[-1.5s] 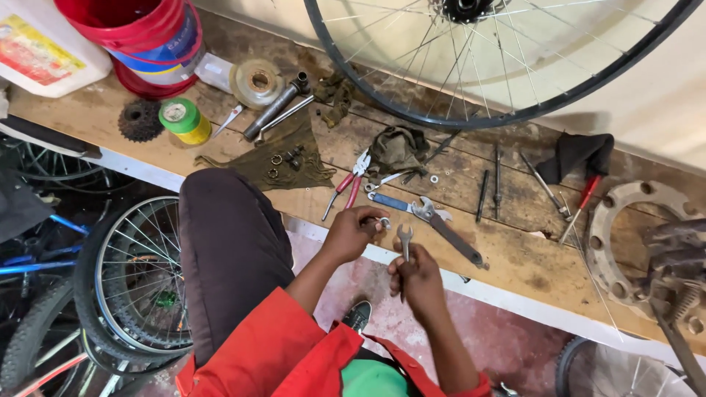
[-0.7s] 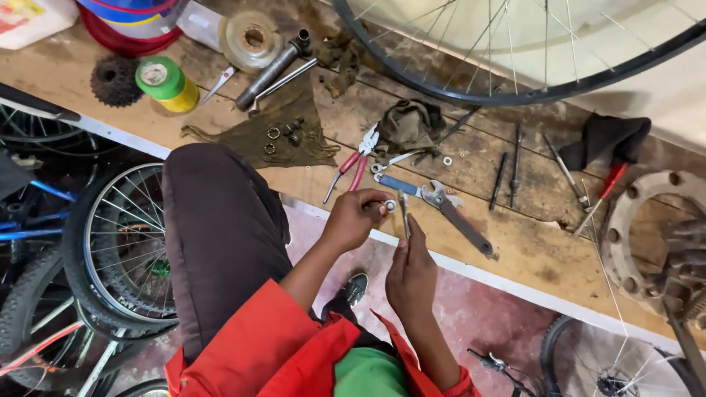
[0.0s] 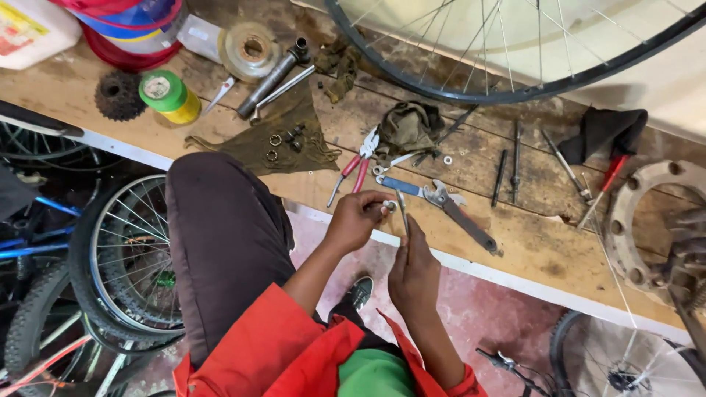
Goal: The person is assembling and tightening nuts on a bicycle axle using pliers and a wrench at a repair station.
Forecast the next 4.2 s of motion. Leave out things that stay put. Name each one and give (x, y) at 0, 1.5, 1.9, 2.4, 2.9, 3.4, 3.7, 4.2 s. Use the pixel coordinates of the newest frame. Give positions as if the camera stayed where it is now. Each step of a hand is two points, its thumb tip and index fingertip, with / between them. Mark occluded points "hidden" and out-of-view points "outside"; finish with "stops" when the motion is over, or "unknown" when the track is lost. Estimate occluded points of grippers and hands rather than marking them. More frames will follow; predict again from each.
metal bicycle axle with cone and nuts: (385, 206) (395, 209) (398, 207) (393, 203) (393, 202) (393, 203) (396, 205) (400, 207)
silver open-end wrench: (405, 219) (420, 219) (432, 214) (413, 225) (407, 221) (406, 219) (432, 219) (423, 214)
right hand: (405, 243)/(405, 217) (398, 219)/(404, 216) (415, 221)/(426, 209) (413, 249)/(418, 218) (409, 247)/(407, 214) (411, 242)/(409, 214) (408, 224)/(429, 203) (404, 212)/(411, 203)

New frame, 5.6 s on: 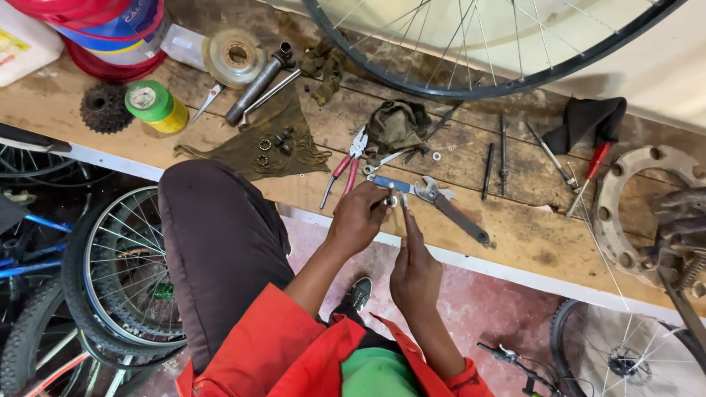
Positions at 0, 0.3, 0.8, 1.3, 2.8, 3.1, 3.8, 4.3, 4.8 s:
metal bicycle axle with cone and nuts: (389, 200) (389, 202) (383, 194) (382, 195) (449, 245) (449, 266) (426, 247) (427, 254) (418, 251)
silver open-end wrench: (406, 216) (410, 216) (425, 224) (464, 206) (557, 225) (555, 228) (438, 276) (447, 285) (446, 294)
left hand: (386, 208)/(392, 204) (387, 211)/(392, 204) (389, 209)/(388, 205) (405, 216)/(412, 198) (437, 274)/(428, 253) (443, 282)/(441, 260) (409, 280)/(437, 251) (416, 278)/(445, 253) (409, 273)/(440, 244)
right hand: (406, 245)/(405, 211) (408, 244)/(408, 213) (422, 231)/(426, 226) (449, 217)/(451, 217) (531, 249)/(536, 237) (529, 253)/(533, 242) (436, 286)/(439, 280) (452, 291)/(456, 296) (446, 299)/(453, 300)

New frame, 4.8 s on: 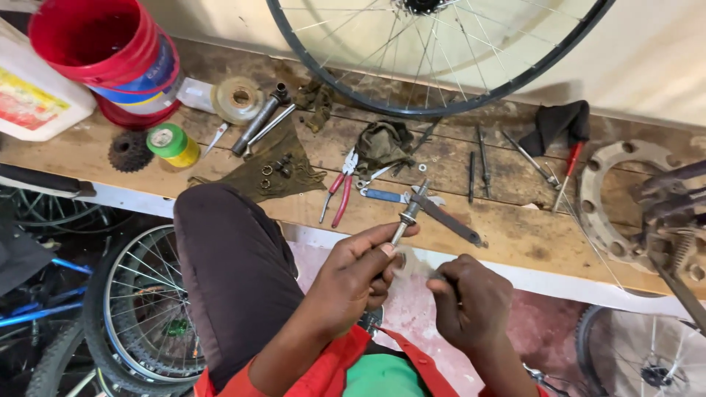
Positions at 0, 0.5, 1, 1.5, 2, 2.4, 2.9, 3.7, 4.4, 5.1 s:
metal bicycle axle with cone and nuts: (398, 235) (414, 251) (423, 257) (429, 259) (429, 258) (427, 257) (426, 260) (409, 241) (420, 245) (419, 246)
silver open-end wrench: (428, 271) (471, 296) (519, 303) (557, 259) (541, 230) (538, 224) (537, 224) (441, 281) (476, 257) (507, 262)
left hand: (391, 253)/(417, 229) (405, 271)/(429, 238) (418, 278)/(432, 242) (422, 272)/(440, 240) (421, 269)/(437, 240) (419, 268)/(432, 242) (422, 271)/(430, 251) (408, 251)/(412, 231) (420, 256)/(423, 237) (418, 257)/(422, 238)
right hand: (427, 274)/(435, 278) (444, 298)/(468, 303) (459, 286)/(475, 281) (508, 256)/(504, 233) (503, 237)/(496, 235) (500, 241)/(489, 229) (498, 242)/(487, 228) (443, 291)/(452, 280) (484, 266)/(467, 261) (514, 270)/(495, 265)

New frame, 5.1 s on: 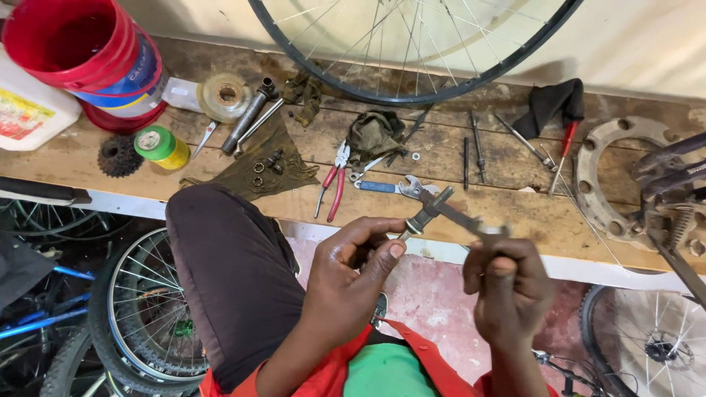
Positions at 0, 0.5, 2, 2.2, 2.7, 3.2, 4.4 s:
silver open-end wrench: (493, 249) (515, 233) (478, 217) (482, 217) (478, 213) (481, 218) (480, 212)
left hand: (402, 249)/(405, 229) (410, 257)/(412, 238) (402, 252)/(402, 244) (404, 254)/(404, 245) (404, 253)/(405, 242) (406, 254)/(405, 246) (391, 244)/(399, 231)
right hand: (499, 257)/(481, 253) (467, 249)/(476, 228) (461, 228)/(460, 236) (469, 223)/(462, 234) (469, 221)/(460, 233) (467, 219)/(461, 243) (462, 223)/(457, 216)

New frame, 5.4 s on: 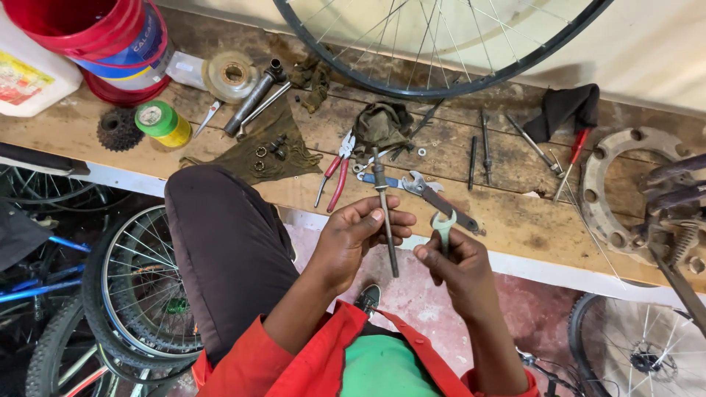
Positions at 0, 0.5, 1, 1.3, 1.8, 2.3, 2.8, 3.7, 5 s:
metal bicycle axle with cone and nuts: (385, 213) (377, 206) (378, 209) (377, 209) (377, 208) (373, 210) (383, 207) (367, 188) (372, 195)
silver open-end wrench: (445, 238) (420, 253) (417, 254) (410, 252) (414, 250) (418, 246) (448, 214) (457, 223) (421, 218)
flat dark-handled cone wrench: (446, 206) (446, 206) (446, 206) (446, 206) (446, 206) (446, 206) (440, 195) (439, 235) (405, 224)
left hand: (378, 211)/(394, 199) (373, 207)/(388, 192) (374, 208)/(389, 193) (374, 208)/(389, 193) (375, 207)/(390, 192) (372, 204)/(389, 193) (388, 208)/(398, 207) (370, 191)/(386, 186) (376, 199)/(379, 193)
right hand: (420, 252)/(424, 249) (390, 263)/(404, 264) (386, 267)/(406, 271) (397, 261)/(392, 266) (394, 260)/(403, 268) (396, 245)/(409, 251) (435, 218)/(448, 205) (439, 236)/(447, 236) (412, 222)/(407, 221)

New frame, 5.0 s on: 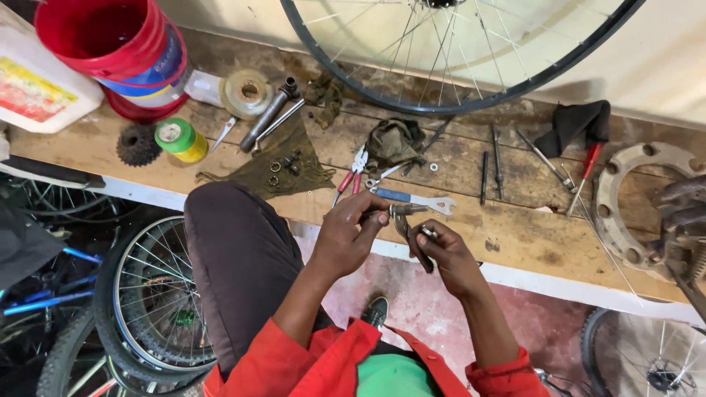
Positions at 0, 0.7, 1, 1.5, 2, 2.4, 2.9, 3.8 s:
metal bicycle axle with cone and nuts: (381, 212) (363, 217) (370, 224) (386, 236) (395, 241) (390, 244) (386, 244) (388, 257)
silver open-end wrench: (428, 233) (403, 214) (414, 219) (423, 228) (430, 233) (428, 233) (426, 235) (428, 250)
flat dark-handled cone wrench: (413, 239) (389, 216) (392, 224) (406, 236) (419, 240) (418, 241) (414, 243) (421, 256)
left hand: (384, 216)/(388, 209) (400, 229)/(396, 193) (407, 227)/(403, 203) (425, 241)/(418, 214) (437, 249)/(428, 214) (430, 249)/(419, 206) (428, 252)/(413, 204) (421, 264)/(414, 220)
right hand: (419, 237)/(414, 235) (392, 223)/(394, 216) (414, 226)/(397, 213) (425, 226)/(412, 227) (429, 227)/(418, 232) (429, 230)/(417, 235) (426, 233)/(413, 234) (434, 250)/(421, 262)

